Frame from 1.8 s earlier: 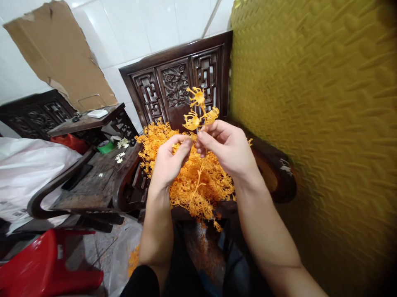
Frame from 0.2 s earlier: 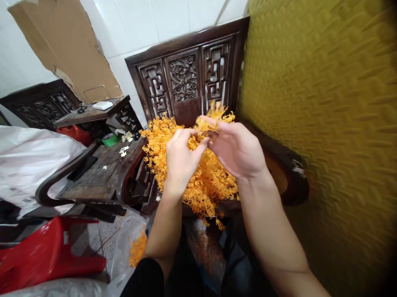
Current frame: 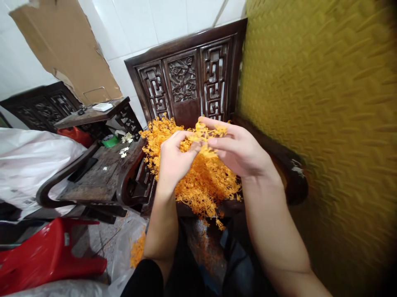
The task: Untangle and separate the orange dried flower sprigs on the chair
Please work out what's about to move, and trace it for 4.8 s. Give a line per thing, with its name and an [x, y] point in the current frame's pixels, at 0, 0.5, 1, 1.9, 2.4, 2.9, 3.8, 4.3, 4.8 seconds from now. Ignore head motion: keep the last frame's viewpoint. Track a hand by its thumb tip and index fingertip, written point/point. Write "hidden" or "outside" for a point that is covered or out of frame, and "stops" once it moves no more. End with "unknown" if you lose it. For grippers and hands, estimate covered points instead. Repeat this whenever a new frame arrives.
orange flower sprig: [205, 136] [196, 130] [201, 121] [195, 122] [208, 117] [196, 123] [233, 112] [227, 118] [207, 128]
left hand: [200, 141]/[199, 140] [207, 147]/[202, 151] [205, 142]/[208, 150] [200, 132]/[197, 140] [209, 147]/[209, 153] [188, 128]/[193, 131] [188, 147]/[185, 151] [160, 129]/[160, 143] [194, 136]/[192, 144]
right hand: [204, 142]/[199, 122] [198, 135]/[205, 132] [200, 123]/[205, 126] [202, 128]/[202, 130] [212, 116]/[217, 130] [198, 129]/[202, 138] [228, 109]/[234, 123] [216, 119]/[228, 130] [202, 131]/[211, 140]

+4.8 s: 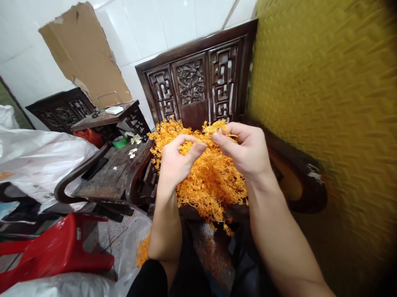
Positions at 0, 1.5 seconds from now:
orange flower sprig: [216, 130] [219, 161]
left hand: [203, 139]/[200, 146] [219, 162]/[212, 166]
right hand: [210, 134]/[220, 143] [216, 165]/[221, 173]

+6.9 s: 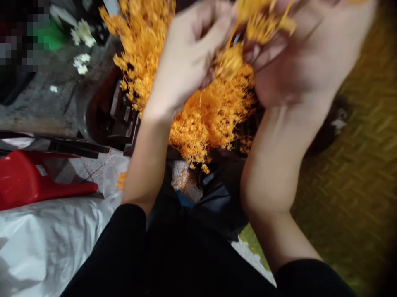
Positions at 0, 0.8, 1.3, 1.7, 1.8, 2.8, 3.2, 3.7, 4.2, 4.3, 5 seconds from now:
orange flower sprig: [248, 37] outside [247, 29] [222, 57] [221, 57] outside outside outside [221, 19] [218, 32] outside
left hand: [232, 16]/[237, 44] [240, 9]/outside [197, 8]/outside [213, 47]/outside [215, 46]/outside [263, 64]/[233, 40] outside [255, 21]/outside [247, 44]/outside [243, 49]/outside unknown
right hand: outside [226, 25]/outside [276, 18]/outside unknown

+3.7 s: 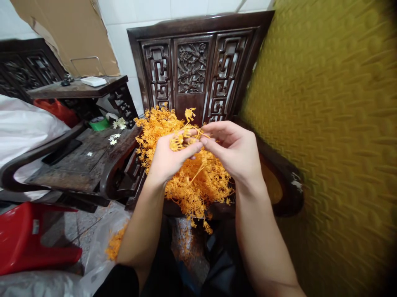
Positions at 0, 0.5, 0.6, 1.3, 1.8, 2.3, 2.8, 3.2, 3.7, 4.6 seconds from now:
orange flower sprig: [191, 135] [195, 139] [195, 142] [230, 121] [200, 149] [196, 147] [223, 165] [208, 156] [206, 155] [219, 163]
left hand: [207, 145]/[200, 132] [208, 150]/[198, 126] [207, 151]/[195, 120] [185, 139]/[179, 116] [184, 131]/[189, 141] [196, 132]/[191, 142] [136, 111]/[136, 128] [197, 138]/[194, 135] [200, 139]/[187, 145] [209, 145]/[199, 134]
right hand: [200, 140]/[203, 130] [200, 143]/[195, 146] [201, 145]/[198, 151] [232, 126]/[228, 129] [202, 156]/[210, 147] [195, 149]/[192, 150] [211, 147]/[213, 155] [203, 142]/[206, 146] [197, 148]/[191, 151] [211, 135]/[211, 142]

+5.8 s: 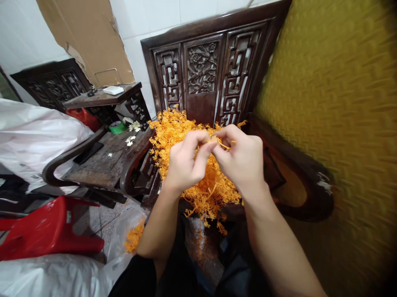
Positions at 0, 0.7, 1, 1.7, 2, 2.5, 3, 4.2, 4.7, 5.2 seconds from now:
orange flower sprig: [217, 145] [224, 152] [227, 151] [235, 174] [222, 165] [253, 151] [220, 163] [252, 164] [241, 180] [221, 208]
handful of orange flower bits: hidden hidden hidden hidden hidden hidden hidden [123, 186] [132, 243] hidden
left hand: [216, 146]/[210, 149] [215, 139]/[208, 146] [222, 144]/[213, 154] [205, 137]/[211, 128] [217, 139]/[212, 143] [216, 150]/[207, 164] [212, 143]/[214, 139] [127, 184]/[132, 180] [127, 226]/[126, 224] [141, 178]/[138, 166]
right hand: [214, 139]/[215, 139] [216, 133]/[217, 132] [214, 130]/[216, 138] [216, 125]/[213, 129] [216, 125]/[217, 133] [260, 115]/[259, 129] [224, 123]/[216, 128] [276, 101]/[259, 111] unknown

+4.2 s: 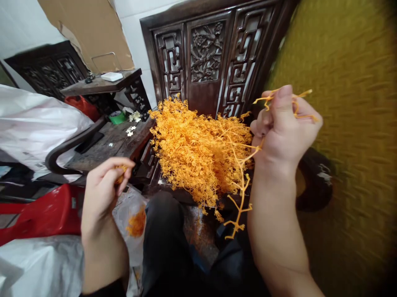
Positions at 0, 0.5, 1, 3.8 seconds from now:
orange flower sprig: [251, 153] [239, 166] [217, 191] hidden
handful of orange flower bits: [121, 173] [132, 228] hidden hidden
left hand: [125, 172]/[130, 168] [128, 214]/[127, 212] [140, 167]/[136, 155] [221, 140]/[221, 111]

